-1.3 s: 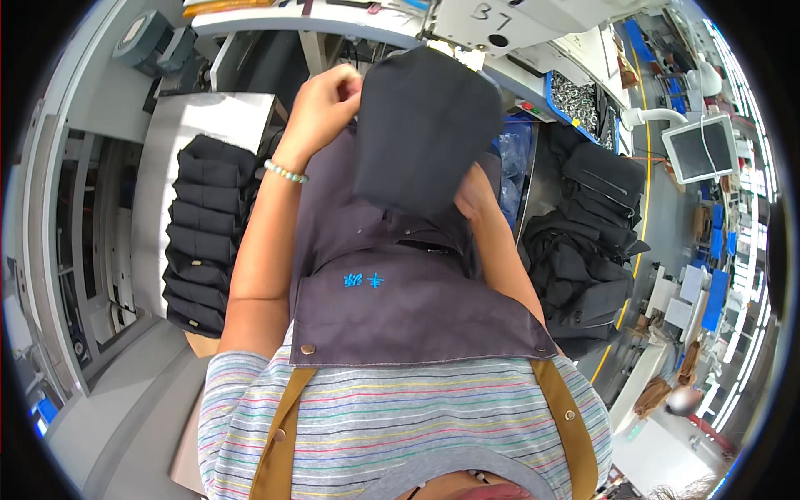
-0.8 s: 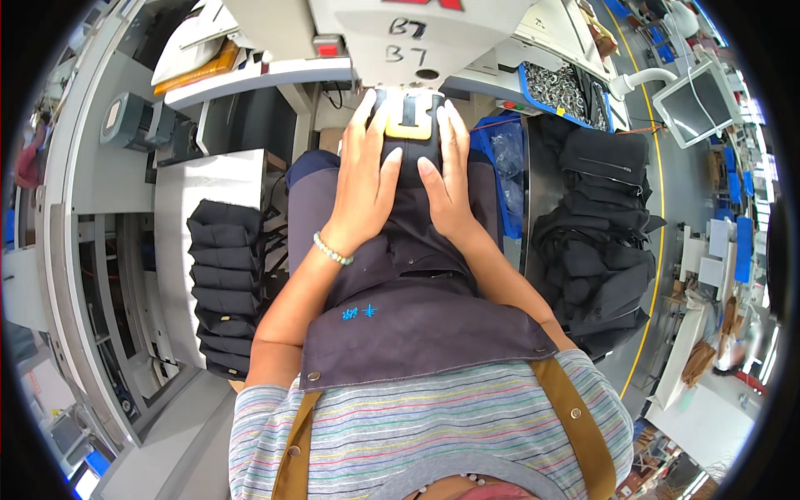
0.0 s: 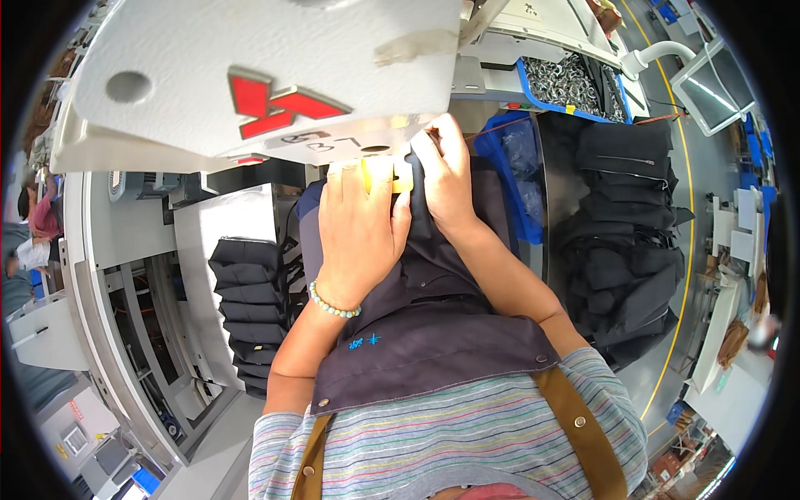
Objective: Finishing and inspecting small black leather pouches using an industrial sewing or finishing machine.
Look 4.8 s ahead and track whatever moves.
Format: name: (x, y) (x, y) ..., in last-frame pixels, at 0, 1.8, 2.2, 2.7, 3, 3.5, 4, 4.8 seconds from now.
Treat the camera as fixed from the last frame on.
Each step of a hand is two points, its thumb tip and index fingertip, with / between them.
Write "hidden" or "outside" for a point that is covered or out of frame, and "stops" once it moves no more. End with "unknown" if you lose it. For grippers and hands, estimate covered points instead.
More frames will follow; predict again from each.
small black zippered pouch: (412, 200) (405, 205) (405, 191) (414, 186) (413, 186) (407, 184) (409, 179) (396, 194)
left hand: (396, 200)/(389, 160) (407, 212)/(388, 172) (408, 218)/(386, 177) (413, 209)/(393, 175) (412, 206)/(398, 171) (416, 213)/(397, 181) (415, 201)/(398, 178) (365, 205)/(341, 163)
right hand: (410, 136)/(415, 135) (409, 168)/(408, 161) (401, 130)/(421, 128) (403, 122)/(413, 125) (403, 125)/(413, 126) (394, 129)/(404, 131) (394, 141)/(409, 132) (412, 127)/(401, 119)

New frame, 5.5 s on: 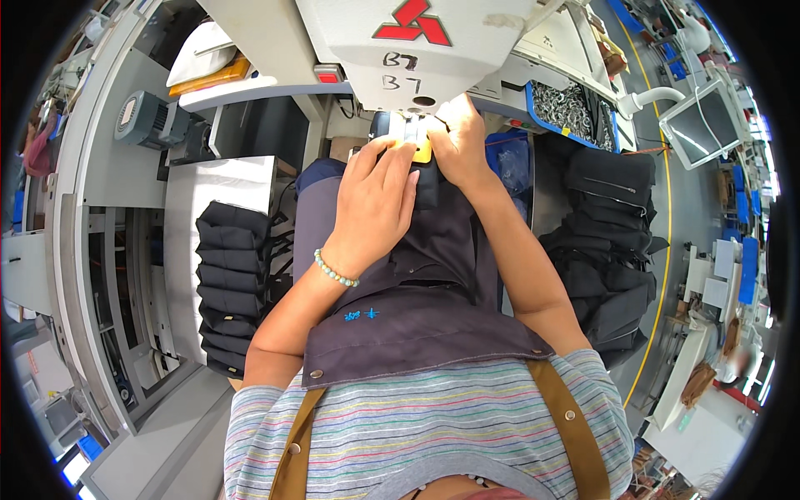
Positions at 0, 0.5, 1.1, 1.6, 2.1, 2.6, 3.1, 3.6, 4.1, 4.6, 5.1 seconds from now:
small black zippered pouch: (420, 175) (420, 171) (396, 151) (399, 154) (409, 166) (409, 160) (403, 166) (404, 142) (406, 151) (401, 167) (403, 152)
left hand: (412, 175)/(413, 146) (409, 172)/(415, 147) (350, 129)/(358, 122) (355, 133)/(372, 126) (404, 164)/(419, 138) (423, 192)/(427, 152) (419, 208)/(430, 170) (441, 177)/(452, 153) (339, 129)/(358, 130) (370, 110)/(369, 102) (369, 100)/(373, 88)
right hand: (433, 120)/(425, 114) (436, 121)/(428, 116) (416, 102)/(414, 100) (408, 98)/(403, 89) (422, 117)/(413, 104) (432, 117)/(420, 108) (442, 120)/(431, 130) (445, 97)/(437, 108) (457, 97)/(443, 95) (430, 117)/(432, 116) (441, 96)/(436, 104)

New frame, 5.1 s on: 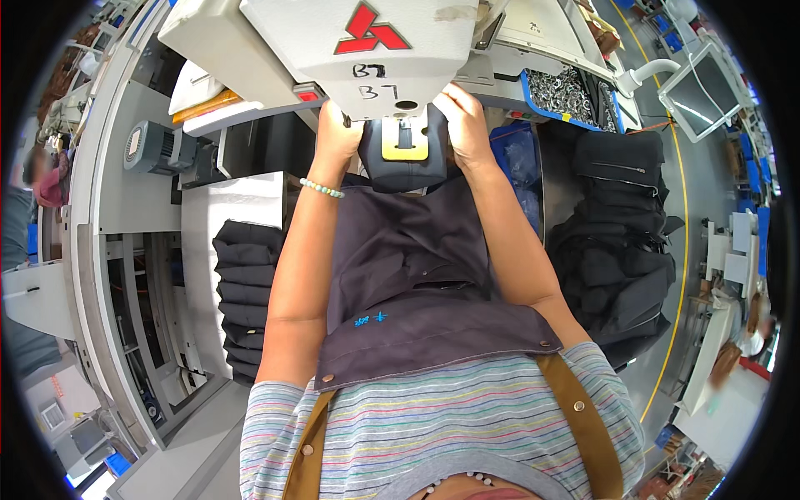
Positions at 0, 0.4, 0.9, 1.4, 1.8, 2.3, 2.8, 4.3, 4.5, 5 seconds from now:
small black zippered pouch: (404, 156) (379, 262) (380, 240) (376, 237) (380, 239) (385, 236) (384, 232) (361, 243) (361, 248) (373, 260)
thread snips on orange cord: hidden hidden hidden hidden (504, 275) (468, 259) (471, 223) hidden hidden hidden
left hand: (365, 109)/(367, 96) (353, 218)/(344, 222) (363, 232)/(355, 224) (365, 231)/(356, 221) (368, 233)/(358, 220) (372, 232)/(363, 219) (372, 217)/(362, 201) (321, 218)/(319, 192) (320, 222)/(317, 194) (341, 230)/(346, 206)
right hand: (434, 96)/(431, 105) (407, 227)/(409, 224) (514, 136)/(516, 134) (513, 151)/(513, 150) (597, 243)/(591, 239) (483, 255)/(466, 240) (474, 224)/(472, 219) (453, 78)/(451, 71) (448, 83)/(448, 77) (372, 228)/(379, 233)

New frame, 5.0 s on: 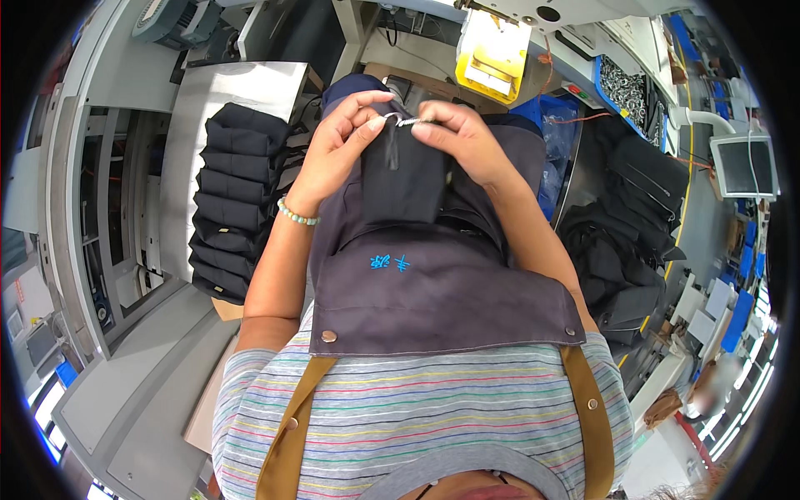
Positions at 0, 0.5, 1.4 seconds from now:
small black zippered pouch: (404, 169) (397, 131) (255, 71)
left hand: (379, 124)/(390, 103) (309, 106)/(321, 74) (265, 80)/(208, 103)
right hand: (416, 134)/(418, 142) (408, 149)/(392, 137) (327, 44)/(337, 22)

